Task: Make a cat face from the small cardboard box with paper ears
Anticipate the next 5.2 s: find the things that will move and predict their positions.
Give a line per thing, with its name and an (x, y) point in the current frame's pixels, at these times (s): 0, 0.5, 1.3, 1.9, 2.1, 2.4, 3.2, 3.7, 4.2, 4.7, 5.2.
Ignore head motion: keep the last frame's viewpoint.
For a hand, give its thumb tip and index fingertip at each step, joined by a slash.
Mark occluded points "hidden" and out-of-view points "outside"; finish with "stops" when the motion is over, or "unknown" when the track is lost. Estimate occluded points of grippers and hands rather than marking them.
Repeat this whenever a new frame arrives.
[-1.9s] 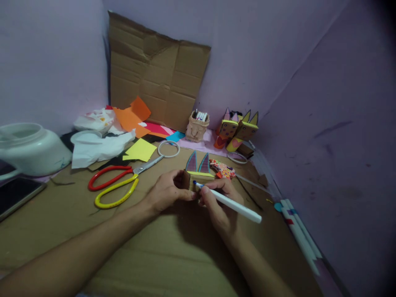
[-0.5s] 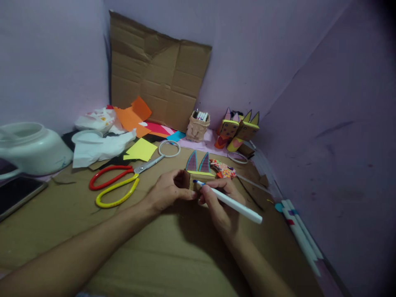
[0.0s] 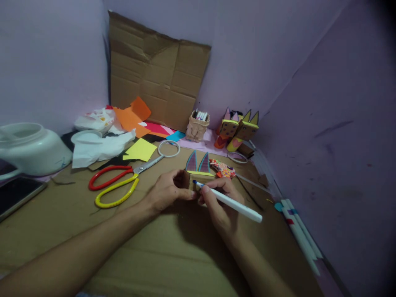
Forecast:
white marker with blue tip: (230, 202) (248, 201) (252, 197) (242, 198) (241, 198) (240, 199) (240, 197) (240, 198) (244, 201) (239, 199) (240, 199)
left hand: (197, 195)/(194, 182) (196, 190)/(197, 175) (198, 184)/(194, 171) stops
right hand: (203, 187)/(204, 190) (225, 176)/(226, 171) (228, 178)/(223, 171) (215, 182)/(213, 187) (213, 182)/(212, 188) (213, 183)/(211, 186) (213, 182)/(212, 187) (212, 182)/(212, 186) (217, 181)/(215, 187) (212, 182)/(210, 185) (213, 182)/(212, 187)

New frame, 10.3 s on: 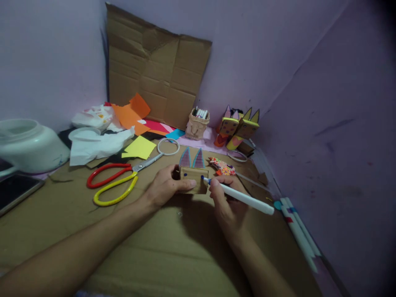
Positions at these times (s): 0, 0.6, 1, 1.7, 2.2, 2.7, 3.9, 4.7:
white marker with blue tip: (240, 196) (240, 197) (239, 197) (246, 194) (228, 190) (243, 187) (258, 184) (248, 189)
right hand: (214, 180)/(211, 185) (213, 180)/(210, 185) (213, 180)/(210, 183) (222, 177)/(219, 178) (207, 180)/(212, 166) (228, 169)/(223, 162) (239, 171)/(228, 169) (224, 177)/(220, 181)

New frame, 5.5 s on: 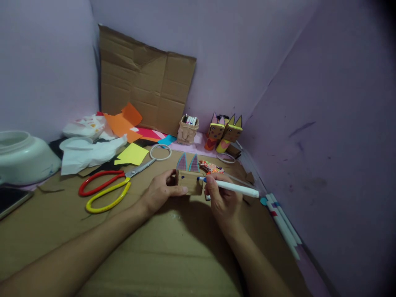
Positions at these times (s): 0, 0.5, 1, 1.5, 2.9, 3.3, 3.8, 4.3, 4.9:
white marker with blue tip: (230, 186) (231, 187) (230, 186) (231, 186) (233, 186) (225, 190) (219, 189) stops
right hand: (208, 178)/(206, 183) (211, 177)/(207, 184) (209, 177)/(206, 182) (211, 176)/(207, 182) (213, 174)/(209, 182) (204, 179)/(200, 185) (198, 181)/(195, 186) stops

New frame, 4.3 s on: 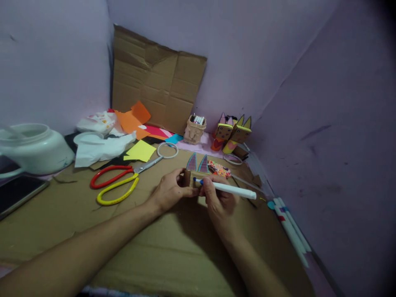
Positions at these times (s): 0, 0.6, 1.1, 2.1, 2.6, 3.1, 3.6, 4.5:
small cardboard box with paper ears: (196, 177) (196, 178) (196, 176) (181, 174) (180, 175) (178, 182) (178, 178) (178, 178)
white marker with blue tip: (226, 188) (227, 188) (262, 190) (220, 205) (219, 207) (219, 211) (224, 205) (230, 200)
small white marker cap: (215, 196) (215, 196) (215, 196) (211, 197) (210, 199) (210, 203) (199, 218) (191, 210)
left hand: (200, 191)/(195, 177) (199, 191)/(195, 176) (195, 188)/(192, 170) (184, 180)/(179, 160) (183, 179)/(180, 160) (173, 190)/(171, 158) (193, 205)/(197, 205) (193, 205)/(201, 205)
right hand: (205, 180)/(202, 183) (206, 178)/(202, 183) (239, 171)/(233, 172) (215, 202)/(208, 190) (216, 204)/(206, 193) (219, 210)/(204, 195) (210, 211)/(203, 200) (213, 191)/(210, 204)

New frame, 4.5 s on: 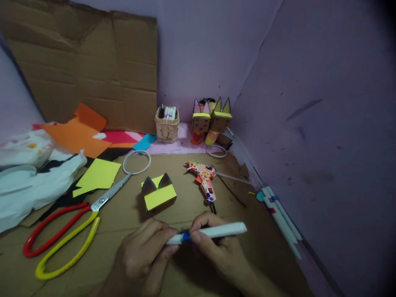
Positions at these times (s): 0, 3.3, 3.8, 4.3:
right hand: (189, 231)/(192, 238) (226, 121)/(223, 115) (226, 119)/(223, 120) (213, 149)/(211, 155)

